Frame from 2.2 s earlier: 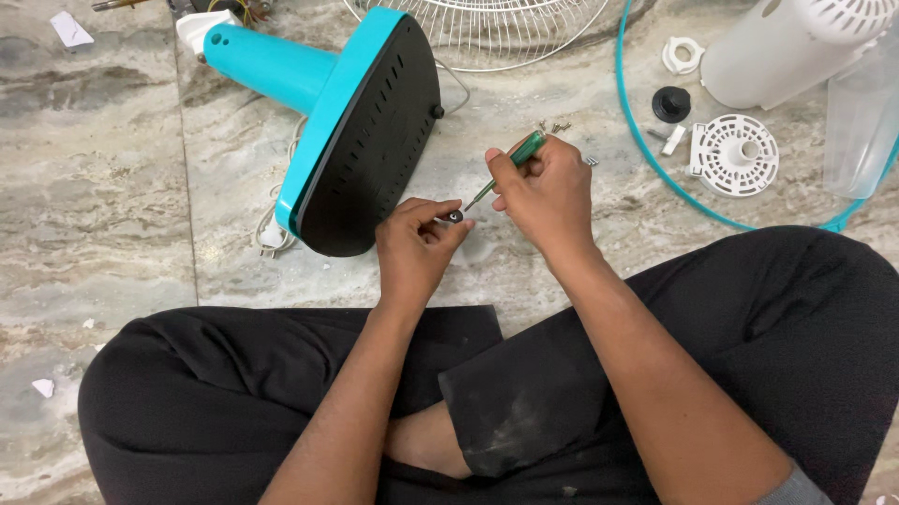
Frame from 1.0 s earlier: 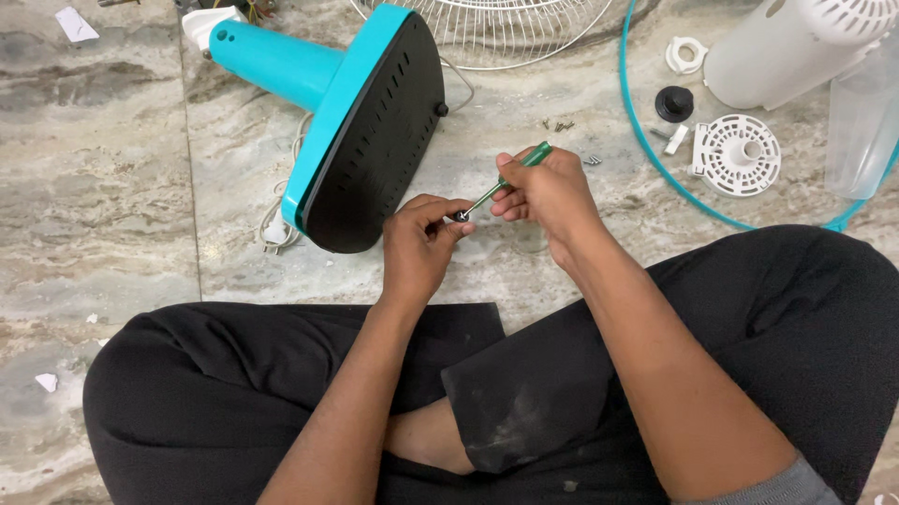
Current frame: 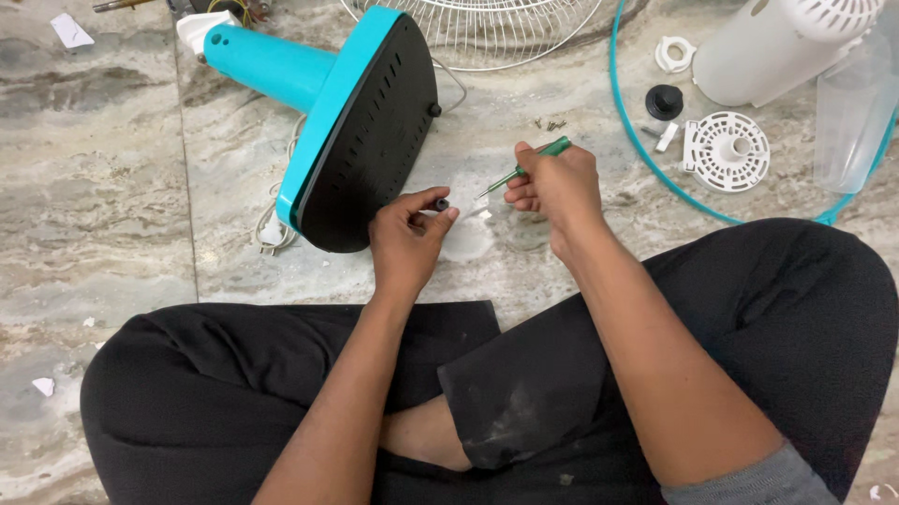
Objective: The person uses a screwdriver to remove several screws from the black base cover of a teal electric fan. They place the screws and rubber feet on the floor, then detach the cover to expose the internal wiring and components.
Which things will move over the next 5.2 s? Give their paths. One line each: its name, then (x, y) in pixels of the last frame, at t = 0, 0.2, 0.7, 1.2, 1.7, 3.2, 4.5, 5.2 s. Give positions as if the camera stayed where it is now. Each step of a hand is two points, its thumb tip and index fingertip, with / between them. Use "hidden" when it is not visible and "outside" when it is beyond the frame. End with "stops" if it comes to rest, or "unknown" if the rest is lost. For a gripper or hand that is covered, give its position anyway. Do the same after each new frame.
green screwdriver: (523, 167) (518, 172) (483, 189) (464, 206) (454, 210) (486, 207) (512, 209) (536, 146)
small black rubber foot: (441, 205) (433, 209) (438, 204) (441, 209) (437, 218) (439, 215) (457, 215) (495, 166)
left hand: (457, 214)/(447, 190) (448, 215)/(439, 193) (452, 214)/(443, 191) (449, 219)/(442, 197) (447, 228)/(441, 207) (447, 225)/(441, 205) (463, 224)/(457, 205) (506, 178)/(490, 156)
right hand: (519, 145)/(517, 165) (510, 155)/(516, 173) (478, 205)/(482, 202) (468, 222)/(477, 212) (478, 214)/(476, 212) (506, 201)/(510, 204) (514, 227)/(552, 177) (537, 169)/(536, 152)

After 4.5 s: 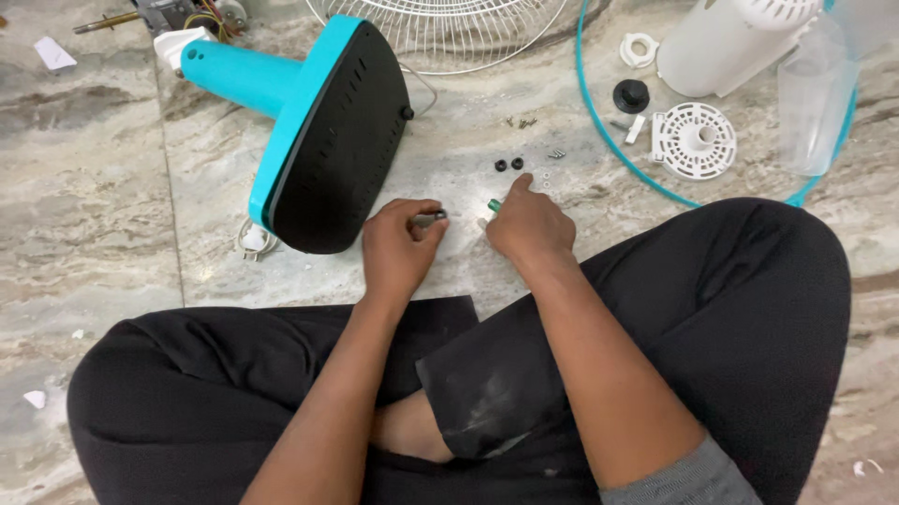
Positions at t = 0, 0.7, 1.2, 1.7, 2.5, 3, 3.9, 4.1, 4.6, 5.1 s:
green screwdriver: (494, 206) (515, 143) (510, 147) (501, 146) (456, 176) (407, 188) (410, 163) (432, 163) (414, 187) (393, 203)
teal fan base with black cover: (330, 135) (330, 135) (330, 135) (330, 135) (327, 148) (325, 136) (327, 139) (307, 158) (243, 180) (222, 177)
small black rubber foot: (440, 215) (476, 165) (483, 160) hidden hidden (488, 158) stops
left hand: (445, 223)/(439, 204) (486, 176)/(470, 155) (489, 170)/(475, 152) (472, 171)/(473, 153) (314, 189)/(216, 138) (326, 194)/(240, 153) (334, 200)/(260, 150) (289, 212)/(243, 165) (200, 227)/(155, 182) (327, 165)/(255, 59)
right hand: (497, 224)/(533, 174) (517, 166)/(516, 149) (502, 171)/(512, 164) (484, 159)/(499, 153) (431, 181)/(438, 169) (404, 192)/(411, 176) (418, 177)/(412, 164) (434, 180)/(430, 170) (425, 203)/(429, 197) (392, 218)/(400, 211)

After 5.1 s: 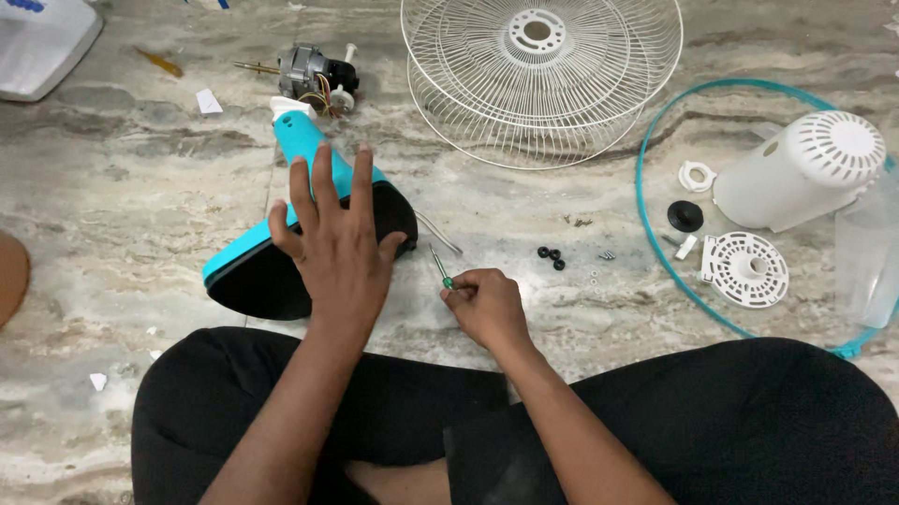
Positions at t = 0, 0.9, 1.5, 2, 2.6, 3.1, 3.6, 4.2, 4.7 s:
left hand: (397, 243)/(361, 155) (380, 214)/(309, 195) (378, 211)/(308, 187) (383, 211)/(314, 191) (383, 213)/(315, 195) (379, 212)/(308, 189) (379, 211)/(307, 192) (365, 207)/(295, 192) (350, 210)/(272, 173)

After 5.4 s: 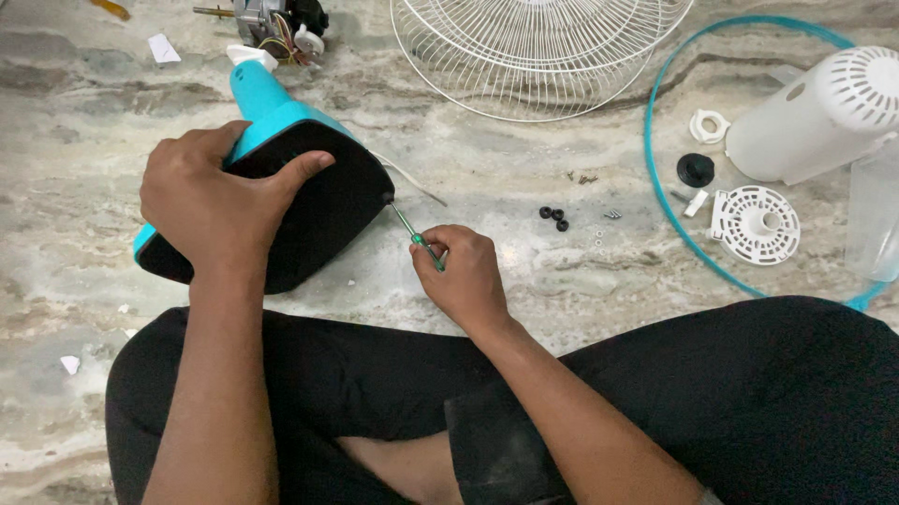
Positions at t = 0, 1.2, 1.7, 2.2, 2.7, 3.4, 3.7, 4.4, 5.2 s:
green screwdriver: (417, 238) (429, 240) (423, 241) (431, 240) (447, 224) (481, 264) (467, 267) (516, 333) (507, 321)
teal fan base with black cover: (270, 201) (295, 204) (293, 206) (287, 208) (316, 222) (319, 285) (314, 297) (323, 301) (322, 295)
metal fan motor with wires: (278, 20) (278, 20) (278, 20) (278, 20) (273, 41) (324, 115) (315, 124) stops
left hand: (319, 171)/(237, 134) (373, 167)/(310, 132) (376, 164)/(311, 138) (363, 170)/(292, 146) (279, 156)/(220, 158) (447, 256)/(440, 166) (433, 266)/(417, 204) (448, 262)/(433, 212) (445, 257)/(431, 211)
right hand: (412, 247)/(419, 246) (427, 245)/(425, 247) (422, 255)/(411, 253) (427, 251)/(424, 254) (408, 231)/(414, 206) (430, 270)/(432, 249) (470, 281)/(456, 267) (500, 324)/(510, 302) (495, 317)/(497, 298)

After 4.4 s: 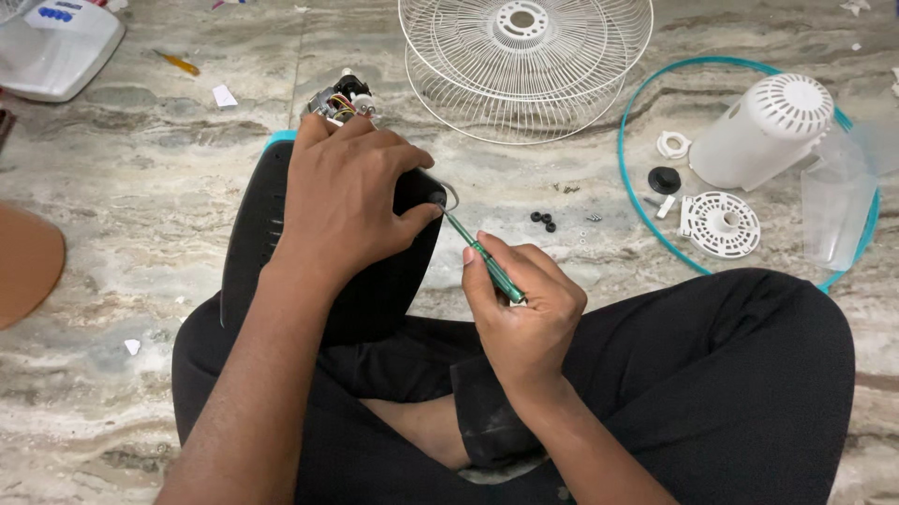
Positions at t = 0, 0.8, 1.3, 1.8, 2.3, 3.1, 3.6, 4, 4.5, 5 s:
green screwdriver: (485, 258) (478, 251) (473, 245) (466, 237) (458, 247) (453, 237) (468, 253) (469, 249) (461, 251) (456, 239)
right hand: (471, 251)/(479, 232) (469, 250)/(469, 229) (460, 249)/(468, 224) (451, 242)/(468, 229) (432, 250)/(459, 230) (457, 271)/(442, 259) (457, 260)/(471, 237) (457, 255)/(472, 232) (453, 261)/(460, 231) (440, 249)/(451, 229)

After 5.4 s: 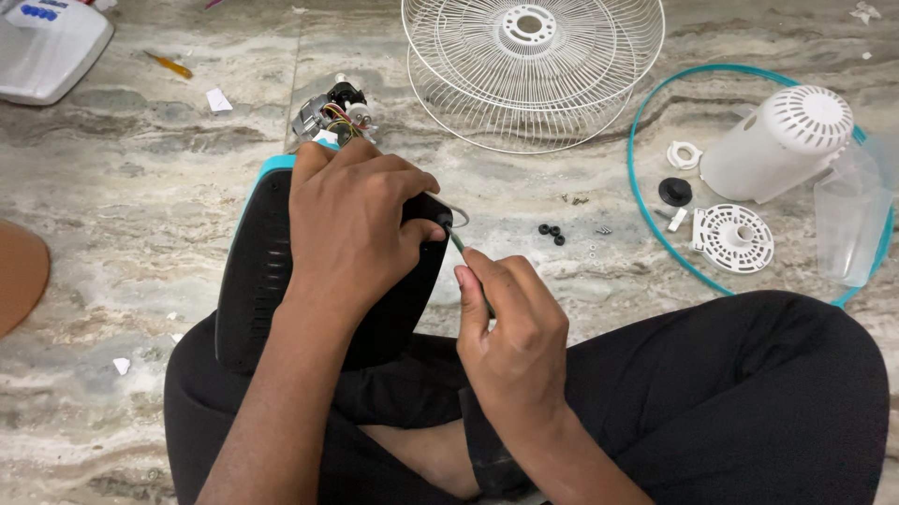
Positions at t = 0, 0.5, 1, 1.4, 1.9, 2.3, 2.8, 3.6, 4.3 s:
green screwdriver: (468, 262) (461, 248) (459, 245) (471, 254) (465, 253) (473, 257) (466, 251) (474, 264) (466, 261)
right hand: (458, 273)/(466, 254) (465, 273)/(457, 253) (459, 267)/(467, 260) (467, 266)/(482, 273) (462, 265)/(473, 264) (461, 262)/(480, 239) (470, 260)/(470, 266) (474, 267)/(480, 256) (459, 265)/(470, 259)

